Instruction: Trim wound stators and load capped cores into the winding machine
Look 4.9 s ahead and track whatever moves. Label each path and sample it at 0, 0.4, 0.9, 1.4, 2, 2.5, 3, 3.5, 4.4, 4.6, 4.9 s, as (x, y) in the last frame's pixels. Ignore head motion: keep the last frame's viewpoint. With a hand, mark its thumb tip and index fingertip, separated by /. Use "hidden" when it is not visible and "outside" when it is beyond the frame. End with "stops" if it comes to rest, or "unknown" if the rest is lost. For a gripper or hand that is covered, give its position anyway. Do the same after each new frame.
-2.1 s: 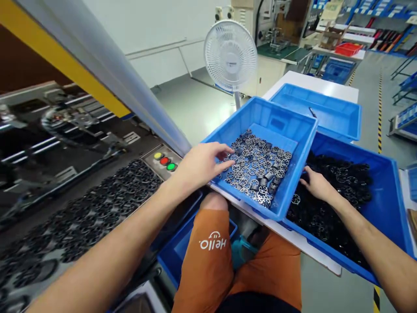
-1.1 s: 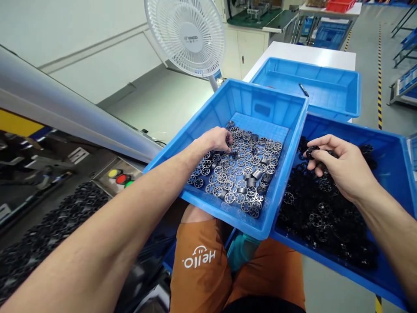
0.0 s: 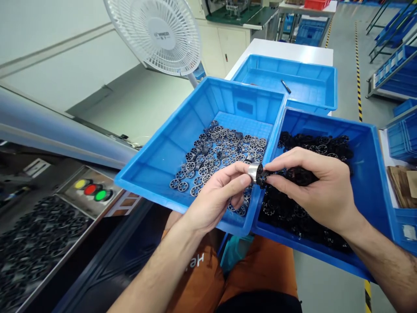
silver metal stator core: (253, 171) (250, 182) (245, 180) (252, 192) (241, 174) (244, 177) (245, 177) (238, 173) outside outside hidden
black plastic end cap: (261, 175) (258, 185) (256, 183) (260, 185) (255, 175) (249, 175) (250, 175) hidden hidden hidden hidden
black plastic end cap: hidden hidden hidden hidden (264, 180) (262, 178) (264, 177) (253, 176) hidden hidden hidden
left hand: (256, 173)/(252, 178) (253, 175)/(261, 172) (252, 173)/(259, 171) (258, 188)/(264, 184) (253, 173)/(247, 180) (254, 176)/(253, 183) (256, 181)/(254, 183) (260, 180)/(254, 176) (29, 286)/(75, 257) outside outside
right hand: (266, 175)/(265, 171) (262, 181)/(258, 182) (258, 184)/(255, 183) (262, 175)/(254, 171) (259, 181)/(262, 170) (258, 176)/(261, 171) (257, 177)/(263, 171) (248, 186)/(252, 169) unknown

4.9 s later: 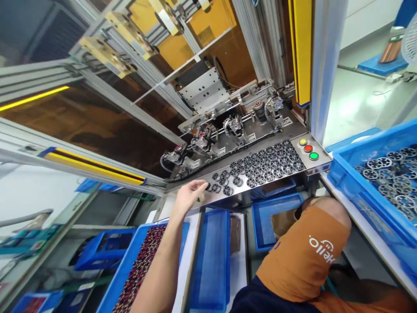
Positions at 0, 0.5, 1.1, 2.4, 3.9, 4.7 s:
left hand: (210, 184)/(205, 185) outside unknown

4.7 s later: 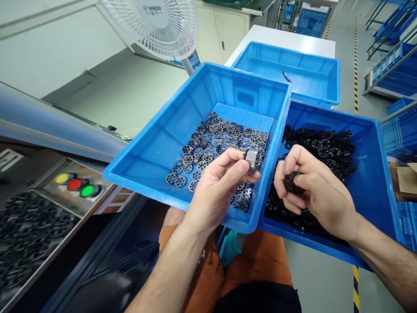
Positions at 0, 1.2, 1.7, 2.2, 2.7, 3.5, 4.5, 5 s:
silver metal stator core: (251, 160) (263, 168) (266, 172) (267, 187) (274, 229) hidden outside outside
black plastic end cap: (246, 158) (259, 164) (261, 168) hidden hidden hidden hidden hidden
black plastic end cap: (292, 183) (271, 174) (272, 176) (267, 179) (277, 217) outside outside outside
left hand: (255, 159)/(245, 163) (265, 170)/(257, 174) (268, 174)/(257, 177) (274, 203)/(272, 178) (288, 257)/(272, 235) unknown
right hand: (284, 178)/(286, 179) (271, 176)/(269, 165) (271, 177)/(275, 173) (266, 194)/(270, 183) (271, 233)/(273, 217) outside outside outside

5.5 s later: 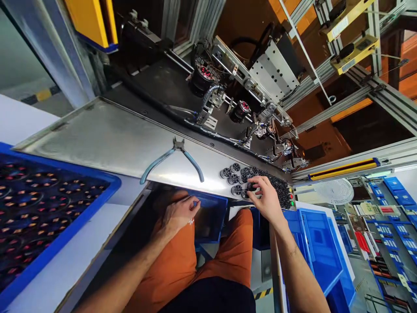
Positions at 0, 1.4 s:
right hand: (251, 191)/(248, 182) (223, 179)/(224, 163)

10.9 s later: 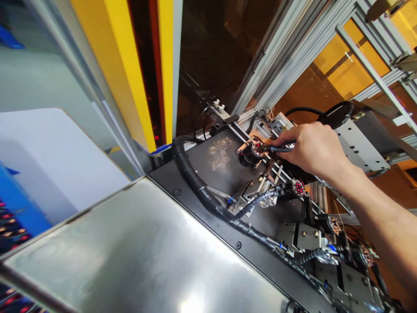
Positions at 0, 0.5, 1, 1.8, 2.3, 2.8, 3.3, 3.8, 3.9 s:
blue-handled cutting pliers: (275, 148) outside outside outside stops

